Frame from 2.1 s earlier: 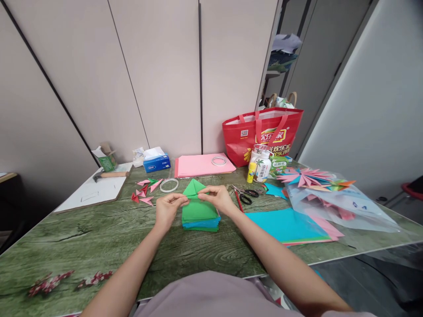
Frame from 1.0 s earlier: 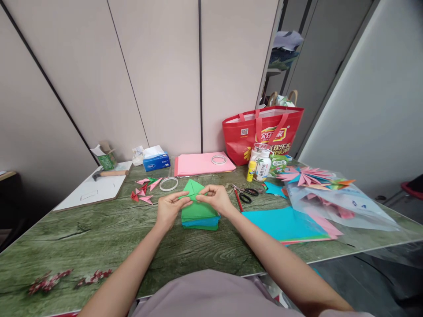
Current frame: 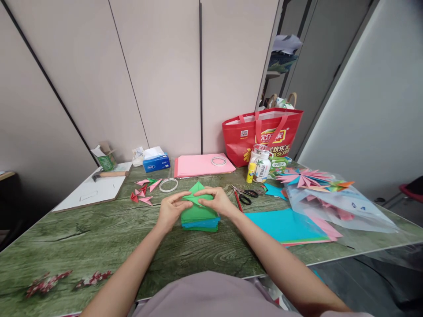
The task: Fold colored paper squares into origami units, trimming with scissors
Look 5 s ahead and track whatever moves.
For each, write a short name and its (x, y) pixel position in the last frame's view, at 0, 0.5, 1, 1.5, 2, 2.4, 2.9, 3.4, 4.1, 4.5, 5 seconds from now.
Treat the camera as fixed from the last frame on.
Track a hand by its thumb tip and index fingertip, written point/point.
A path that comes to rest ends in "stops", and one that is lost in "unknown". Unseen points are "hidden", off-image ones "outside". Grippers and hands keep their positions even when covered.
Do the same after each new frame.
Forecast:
left hand: (193, 203)/(190, 193) (190, 200)/(186, 192) (196, 208)/(195, 205) (195, 205)/(192, 203) (195, 207)/(195, 202) (197, 206)/(193, 196) (194, 205)/(196, 194) (194, 204)/(193, 192) (195, 203)/(194, 191) (195, 203)/(195, 193) (196, 205)/(197, 194)
right hand: (200, 201)/(194, 196) (200, 201)/(194, 195) (197, 209)/(191, 204) (198, 204)/(194, 198) (198, 206)/(193, 198) (199, 205)/(194, 198) (200, 202)/(198, 188) (196, 208)/(196, 193) (200, 203)/(203, 199) (199, 203)/(201, 201) (197, 197)/(200, 202)

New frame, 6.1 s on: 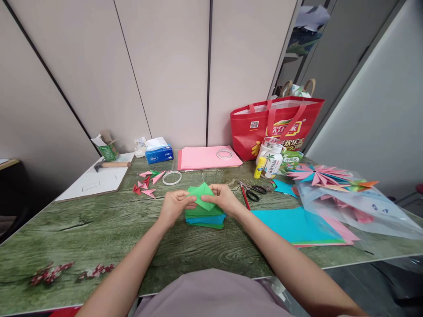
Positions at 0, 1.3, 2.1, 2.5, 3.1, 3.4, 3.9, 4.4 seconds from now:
left hand: (198, 198)/(195, 197) (196, 193)/(193, 194) (199, 200)/(202, 193) (198, 197)/(197, 188) (198, 196)/(199, 193) (202, 200)/(201, 194) (202, 199)/(200, 191) (204, 199)/(202, 200)
right hand: (203, 199)/(202, 194) (203, 193)/(205, 191) (201, 198)/(205, 195) (203, 190)/(200, 185) (202, 195)/(200, 190) (204, 192)/(200, 188) stops

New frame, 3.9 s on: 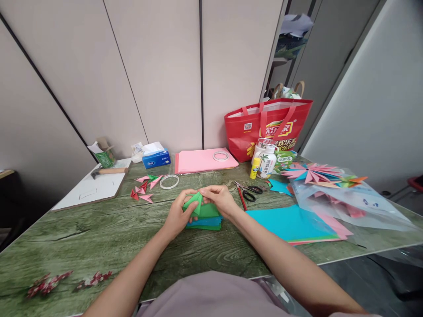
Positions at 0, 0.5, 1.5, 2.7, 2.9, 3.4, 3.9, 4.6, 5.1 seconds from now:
folded green paper: (194, 202) (194, 203) (195, 207) (193, 203) (192, 203) (193, 204) (194, 203) (199, 211) (201, 212)
left hand: (199, 202)/(197, 194) (200, 202)/(199, 203) (199, 208)/(204, 212) (197, 202)/(192, 210) (198, 203)/(194, 209) (199, 203)/(193, 210) (198, 202)/(192, 210) (205, 209)/(198, 215) (206, 210)/(199, 218)
right hand: (201, 192)/(199, 193) (200, 194)/(199, 191) (197, 205)/(197, 198) (197, 204)/(199, 202) (197, 203)/(199, 201) (196, 204)/(200, 200) (196, 201)/(198, 201) (200, 193)/(202, 203) (202, 189)/(207, 201)

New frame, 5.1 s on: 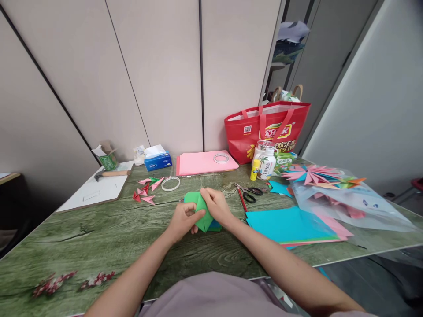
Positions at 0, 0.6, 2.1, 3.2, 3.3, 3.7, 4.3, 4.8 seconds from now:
folded green paper: (202, 213) (203, 213) (190, 199) (193, 206) (193, 205) (195, 208) (192, 206) (190, 206)
left hand: (207, 212)/(200, 219) (209, 213)/(202, 221) (194, 199)/(192, 202) (193, 199)/(190, 201) (194, 199)/(190, 200) (197, 204)/(192, 201) (195, 202)/(189, 198) (193, 201)/(186, 198)
right hand: (202, 191)/(208, 203) (203, 190)/(209, 203) (195, 200)/(196, 198) (196, 202)/(199, 194) (196, 202)/(200, 196) (197, 205)/(201, 196) (194, 208)/(199, 202) (192, 211)/(200, 207)

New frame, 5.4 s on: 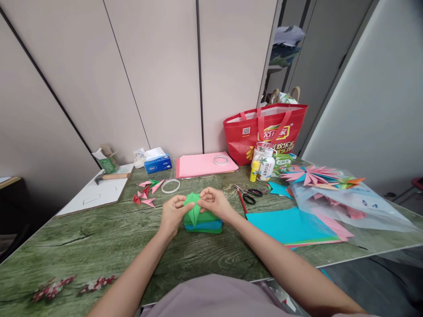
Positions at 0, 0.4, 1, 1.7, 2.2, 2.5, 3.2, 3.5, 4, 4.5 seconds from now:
folded green paper: (194, 209) (194, 207) (194, 209) (193, 210) (194, 210) (196, 203) (192, 195) stops
right hand: (197, 203)/(201, 199) (197, 203)/(197, 199) (196, 202)/(194, 201) (196, 204)/(192, 201) (196, 206)/(196, 206) (199, 202)/(196, 203) stops

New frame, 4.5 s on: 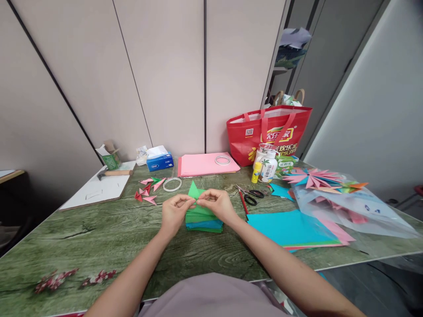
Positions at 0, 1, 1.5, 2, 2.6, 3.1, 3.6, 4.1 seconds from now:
folded green paper: (194, 194) (193, 195) (191, 199) (192, 203) (193, 205) (195, 198) (196, 204) (198, 200)
left hand: (196, 200)/(193, 201) (196, 199)/(195, 198) (196, 201)/(195, 196) (194, 204)/(192, 200) (199, 206)/(196, 203) (198, 201)/(196, 206) (201, 205)/(195, 210) (201, 204)/(198, 211)
right hand: (197, 203)/(200, 200) (199, 200)/(200, 199) (201, 203)/(198, 199) (200, 199)/(199, 206) (199, 206)/(203, 212) (201, 198)/(201, 205) stops

